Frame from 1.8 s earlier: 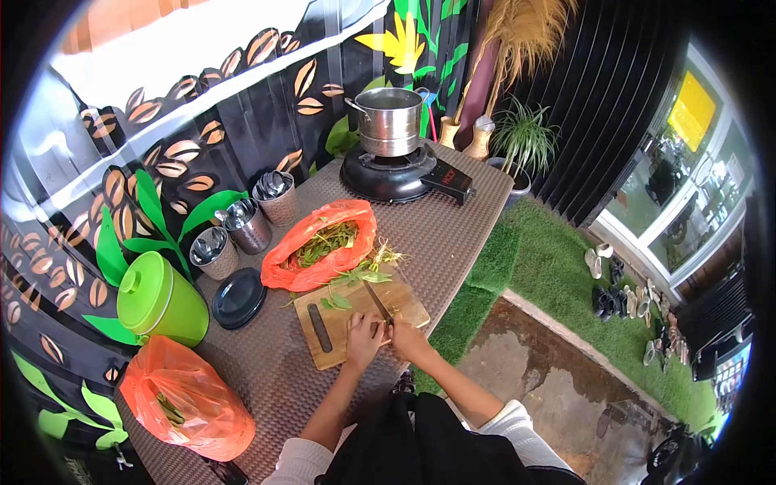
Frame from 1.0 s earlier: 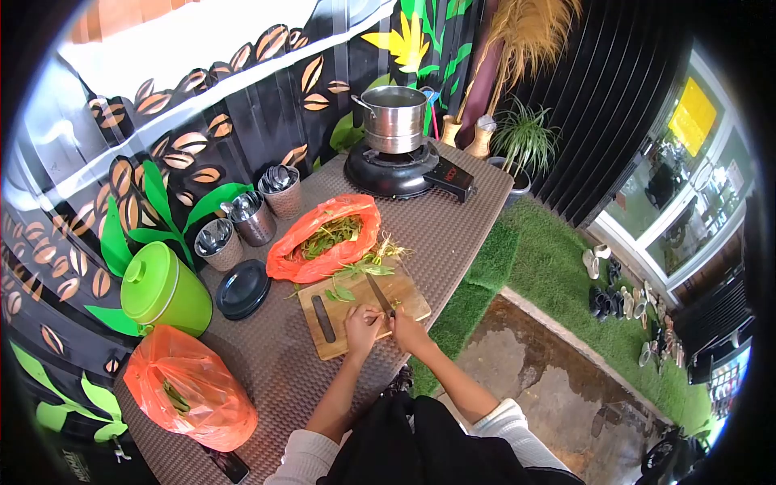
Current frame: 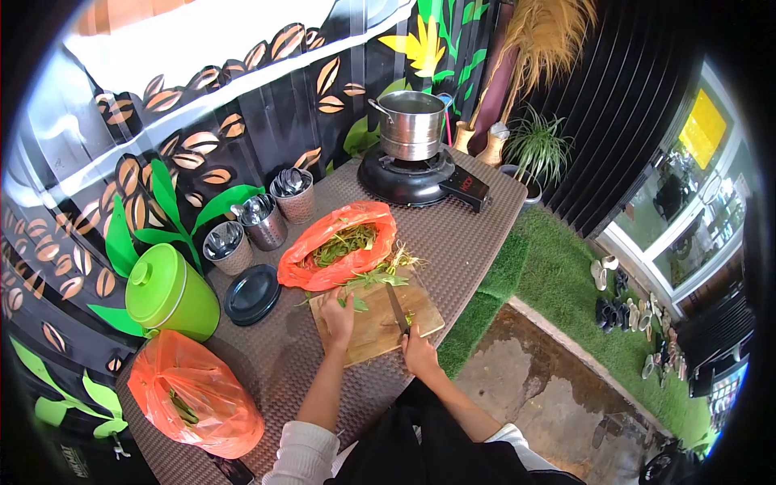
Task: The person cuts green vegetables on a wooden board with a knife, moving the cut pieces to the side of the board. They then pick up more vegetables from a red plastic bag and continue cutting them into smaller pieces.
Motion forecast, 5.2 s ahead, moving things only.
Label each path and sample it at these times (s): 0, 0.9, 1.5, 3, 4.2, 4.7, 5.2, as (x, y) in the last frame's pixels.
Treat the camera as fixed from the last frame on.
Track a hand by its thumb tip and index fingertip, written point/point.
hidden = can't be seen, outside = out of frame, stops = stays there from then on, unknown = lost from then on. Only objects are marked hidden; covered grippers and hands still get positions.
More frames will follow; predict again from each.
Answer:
leafy green sprig: (356, 303) (383, 331) (383, 335) (383, 336) hidden (377, 337) (378, 339)
left hand: (344, 292)/(342, 291) (392, 327)/(392, 323) (391, 328)/(391, 323) (389, 331)/(386, 326) stops

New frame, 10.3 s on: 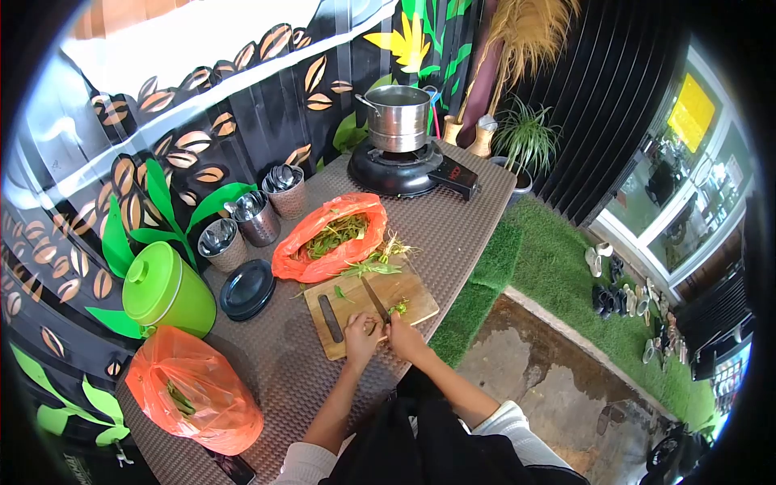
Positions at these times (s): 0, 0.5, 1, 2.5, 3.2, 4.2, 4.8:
small green leaf: (339, 292) (339, 292) (339, 292) (346, 302) (372, 324) stops
left hand: (378, 320)/(374, 316) (377, 321)/(373, 313) (376, 320)/(364, 308) (350, 302)/(350, 296) (380, 318)/(378, 314) (374, 320)/(371, 308) (374, 321)/(370, 313)

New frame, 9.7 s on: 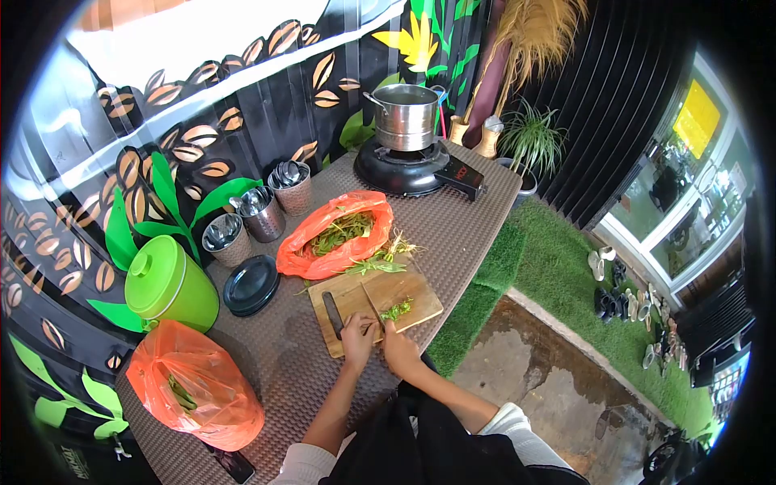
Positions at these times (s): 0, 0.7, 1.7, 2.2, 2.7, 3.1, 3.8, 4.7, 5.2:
kitchen knife: (375, 310) (373, 310) (369, 308) (390, 300) (383, 308) (379, 318) (397, 304) (390, 300) (388, 299)
thin green stalk: hidden hidden hidden (365, 271) (361, 268) (342, 274) (389, 315) stops
left hand: (375, 321)/(370, 314) (374, 324)/(370, 320) (372, 324)/(367, 318) (377, 299)/(376, 293) (363, 275)/(361, 268) (338, 278)/(338, 273) (387, 319)/(385, 316) stops
right hand: (384, 332)/(391, 328) (383, 331)/(390, 325) (378, 328)/(387, 322) (398, 320)/(407, 314) (398, 331)/(406, 323) (396, 340)/(404, 332) (405, 323)/(414, 318) (399, 319)/(407, 313) (397, 318)/(404, 314)

